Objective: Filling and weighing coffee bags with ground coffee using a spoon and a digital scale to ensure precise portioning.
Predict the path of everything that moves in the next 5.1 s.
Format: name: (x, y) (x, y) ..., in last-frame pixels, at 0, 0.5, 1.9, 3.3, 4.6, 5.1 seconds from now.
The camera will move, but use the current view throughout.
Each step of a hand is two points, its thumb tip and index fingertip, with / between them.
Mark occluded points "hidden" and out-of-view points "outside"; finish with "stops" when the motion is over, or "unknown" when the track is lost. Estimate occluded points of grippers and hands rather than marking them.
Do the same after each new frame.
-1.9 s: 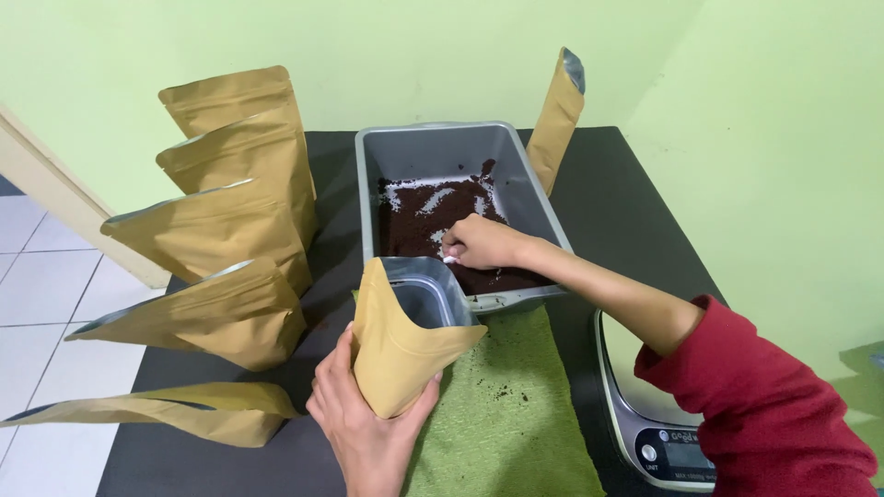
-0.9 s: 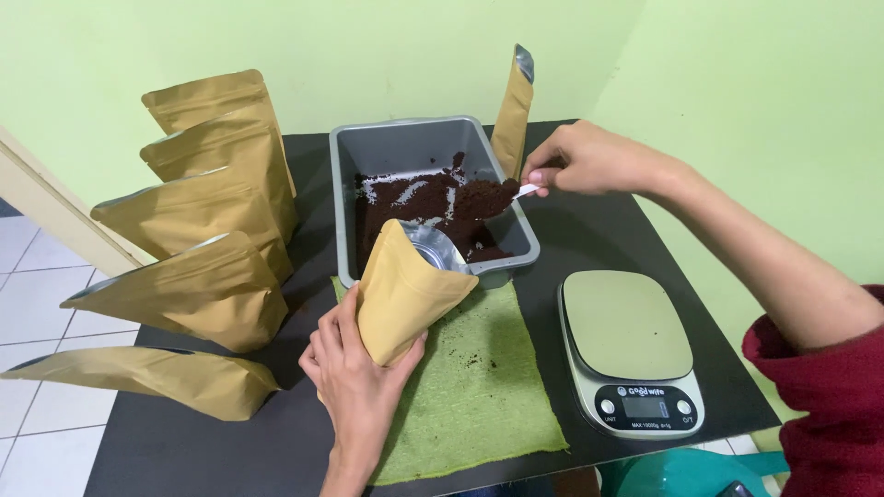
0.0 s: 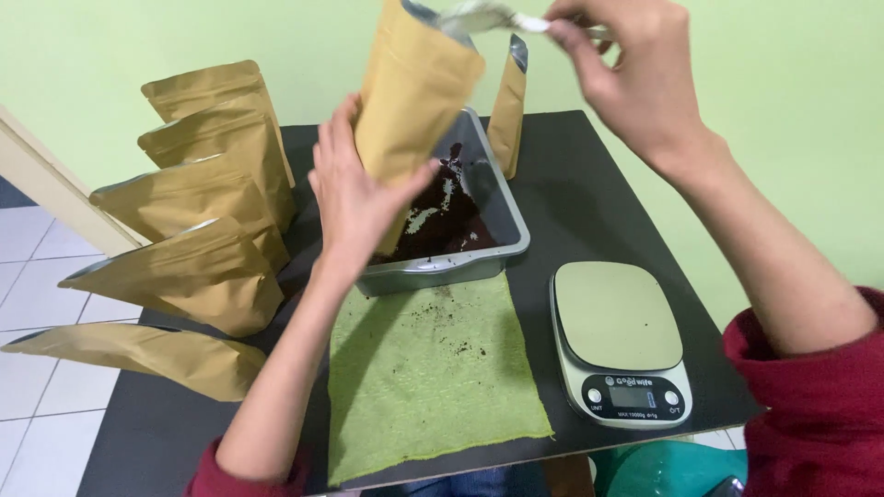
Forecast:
kraft paper coffee pouch: (412, 104) (406, 100) (421, 111) (405, 98) (416, 110) (427, 142)
white plastic spoon: (508, 21) (438, 190) (513, 153) (483, 221) (490, 198) (510, 121)
left hand: (436, 175)/(355, 97) (411, 155)/(359, 87) (424, 161)/(378, 103) (421, 151)/(355, 97) (426, 166)/(372, 106) (427, 197)/(394, 140)
right hand: (549, 32)/(541, 34) (458, 196)/(456, 183) (536, 130)/(548, 154) (500, 200)/(503, 200) (511, 179)/(513, 192) (534, 101)/(544, 126)

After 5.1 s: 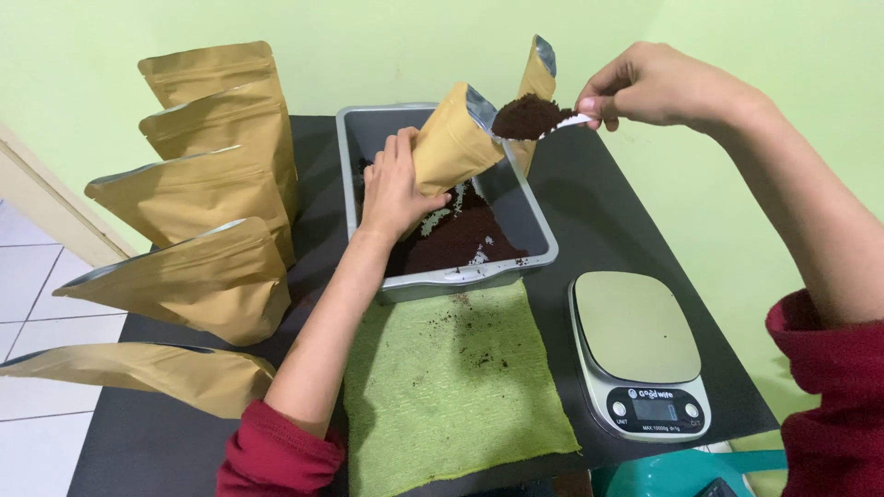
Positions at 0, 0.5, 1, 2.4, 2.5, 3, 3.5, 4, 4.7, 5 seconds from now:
kraft paper coffee pouch: (453, 142) (459, 141) (435, 116) (434, 107) (435, 107) (437, 109) (440, 130) (444, 143) (437, 128) (425, 103)
white plastic spoon: (555, 126) (490, 108) (519, 158) (429, 238) (431, 247) (468, 245) (516, 191) (531, 104) (493, 77) (482, 183)
left hand: (449, 200)/(418, 138) (457, 197)/(422, 136) (442, 177)/(394, 116) (439, 163)/(387, 102) (440, 163)/(387, 103) (441, 170)/(392, 110) (443, 191)/(402, 130) (444, 198)/(410, 141) (446, 183)/(400, 127) (436, 159)/(380, 101)
right hand: (583, 107)/(592, 133) (501, 111)/(507, 105) (560, 156)/(565, 161) (439, 233)/(442, 233) (429, 243)/(440, 248) (475, 233)/(484, 245) (535, 172)/(539, 190) (558, 89)/(563, 115) (531, 85)/(534, 85) (520, 190)/(521, 185)

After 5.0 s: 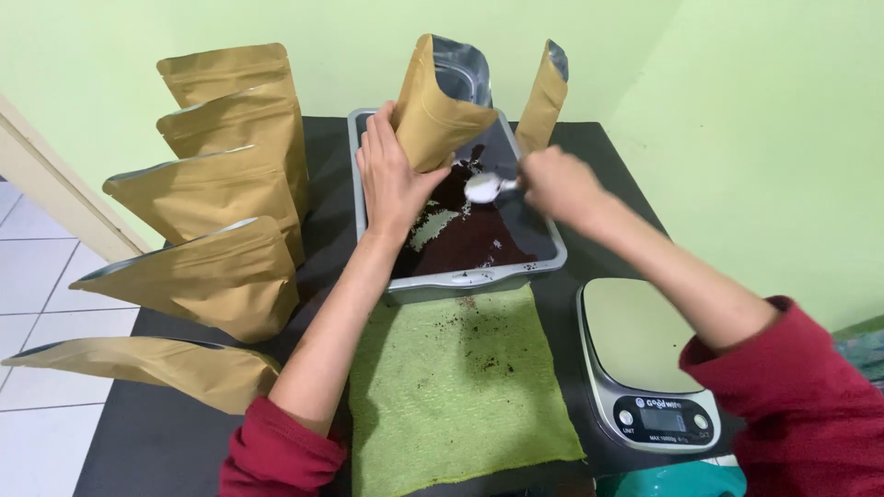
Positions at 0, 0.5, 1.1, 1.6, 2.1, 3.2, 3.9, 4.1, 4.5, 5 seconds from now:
kraft paper coffee pouch: (441, 106) (445, 105) (445, 109) (456, 140) (461, 147) (475, 99) (508, 324) (518, 335) (514, 328) (609, 307)
white plastic spoon: (495, 186) (441, 257) (490, 233) (556, 164) (531, 114) (510, 256) (549, 255) stops
left hand: (449, 162)/(396, 103) (453, 160)/(398, 99) (450, 164)/(403, 107) (455, 198)/(423, 139) (459, 198)/(430, 141) (481, 153)/(433, 90) (574, 370)/(456, 293) (527, 386)/(452, 307) (457, 351)/(461, 338) (452, 388)/(455, 354)
right hand: (532, 194)/(534, 189) (447, 252)/(450, 252) (502, 220)/(500, 228) (584, 149)/(582, 168) (553, 101)/(554, 117) (537, 243)/(538, 246) (604, 397)/(586, 360) (555, 394)/(552, 363) (548, 366)/(545, 343) (643, 355)/(641, 353)

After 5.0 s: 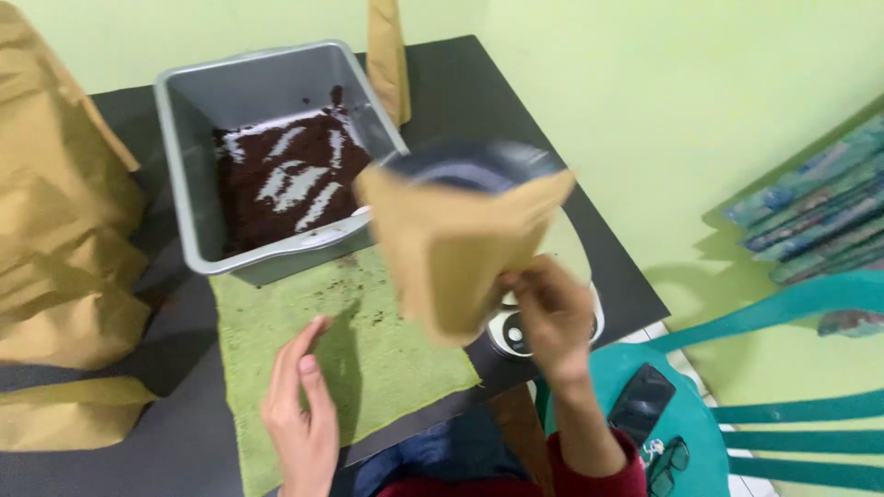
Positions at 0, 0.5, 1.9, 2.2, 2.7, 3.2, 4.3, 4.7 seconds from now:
kraft paper coffee pouch: (460, 237) (562, 187) (563, 183) (563, 183) (563, 183) (554, 179) (207, 50) (231, 51)
white plastic spoon: (400, 197) (400, 197) (400, 197) (400, 197) (400, 197) (400, 197) (366, 214) (336, 193)
left hand: (313, 362)/(319, 324) (305, 355)/(311, 323) (296, 356)/(307, 332) (295, 354)/(308, 331) (301, 357)/(312, 334) (397, 326)/(367, 263) (263, 129)/(128, 70) (276, 130)/(147, 78)
right hand: (505, 276)/(504, 275) (583, 232)/(591, 231) (410, 363)/(405, 349) (411, 365)/(405, 352) (526, 319)/(551, 296) (576, 209)/(596, 215) (388, 205)/(394, 197) (383, 185)/(388, 180)

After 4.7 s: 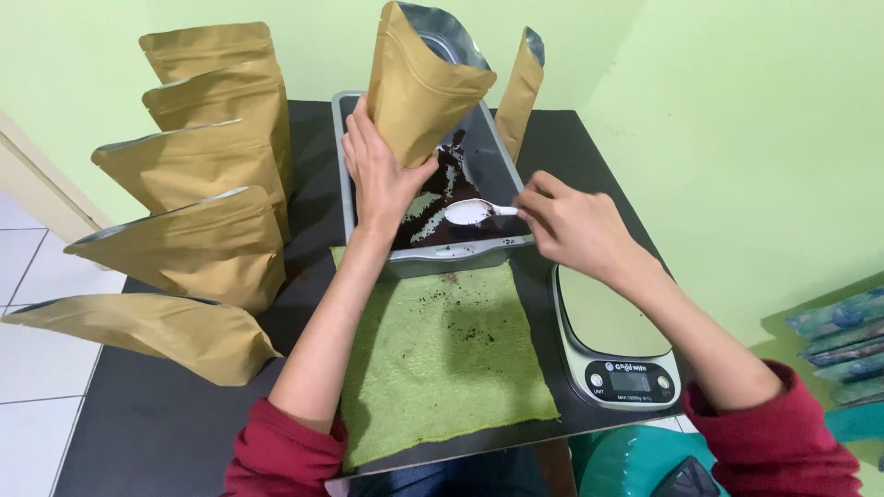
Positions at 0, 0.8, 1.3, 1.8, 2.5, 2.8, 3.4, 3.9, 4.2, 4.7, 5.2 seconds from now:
kraft paper coffee pouch: (421, 88) (423, 88) (425, 92) (415, 91) (422, 90) (423, 91) (428, 91) (428, 92) (427, 91) (429, 93) (438, 107)
white plastic spoon: (488, 211) (494, 225) (530, 232) (474, 186) (459, 215) (488, 194) (490, 191) (492, 187) (495, 184) (498, 183) (556, 124)
left hand: (437, 153)/(366, 96) (440, 154)/(372, 96) (443, 157)/(373, 97) (433, 152)/(357, 86) (435, 157)/(367, 92) (437, 159)/(370, 92) (438, 163)/(374, 95) (438, 164)/(376, 95) (438, 164)/(376, 95) (438, 166)/(379, 96) (442, 182)/(390, 115)
right hand: (522, 213)/(524, 211) (530, 230)/(525, 233) (569, 231)/(561, 234) (497, 178)/(494, 169) (476, 210)/(478, 212) (514, 190)/(511, 193) (519, 186)/(519, 194) (519, 182)/(519, 192) (522, 178)/(522, 189) (526, 178)/(526, 189) (591, 128)/(583, 136)

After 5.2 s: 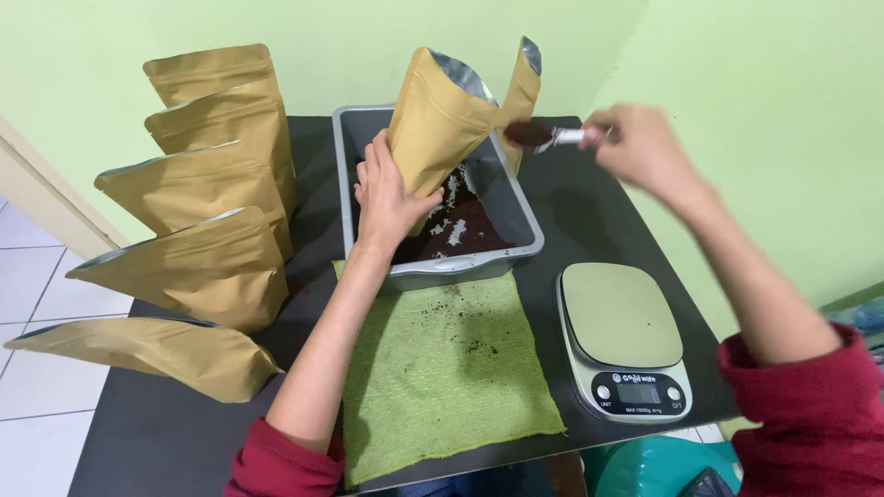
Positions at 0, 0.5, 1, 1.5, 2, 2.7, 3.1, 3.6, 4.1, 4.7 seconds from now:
kraft paper coffee pouch: (437, 121) (447, 131) (429, 104) (526, 187) (485, 310) (518, 297) (706, 257) (686, 252) stops
white plastic spoon: (554, 135) (487, 78) (501, 217) (508, 228) (518, 241) stops
left hand: (442, 195)/(388, 131) (449, 203)/(397, 139) (448, 170)/(379, 110) (540, 287)/(458, 191) (509, 381)/(424, 301) (428, 352)/(433, 324) (423, 360)/(435, 346) (422, 359)/(434, 348) (420, 359)/(433, 348) (414, 356)/(424, 345)
right hand: (590, 139)/(582, 146) (539, 69)/(531, 71) (532, 212)/(532, 210) (533, 294)/(531, 282) (517, 362)/(510, 336) (551, 332)/(555, 331) (706, 306)/(720, 324) (710, 315)/(722, 305) (501, 391)/(490, 375) (504, 386)/(495, 383)

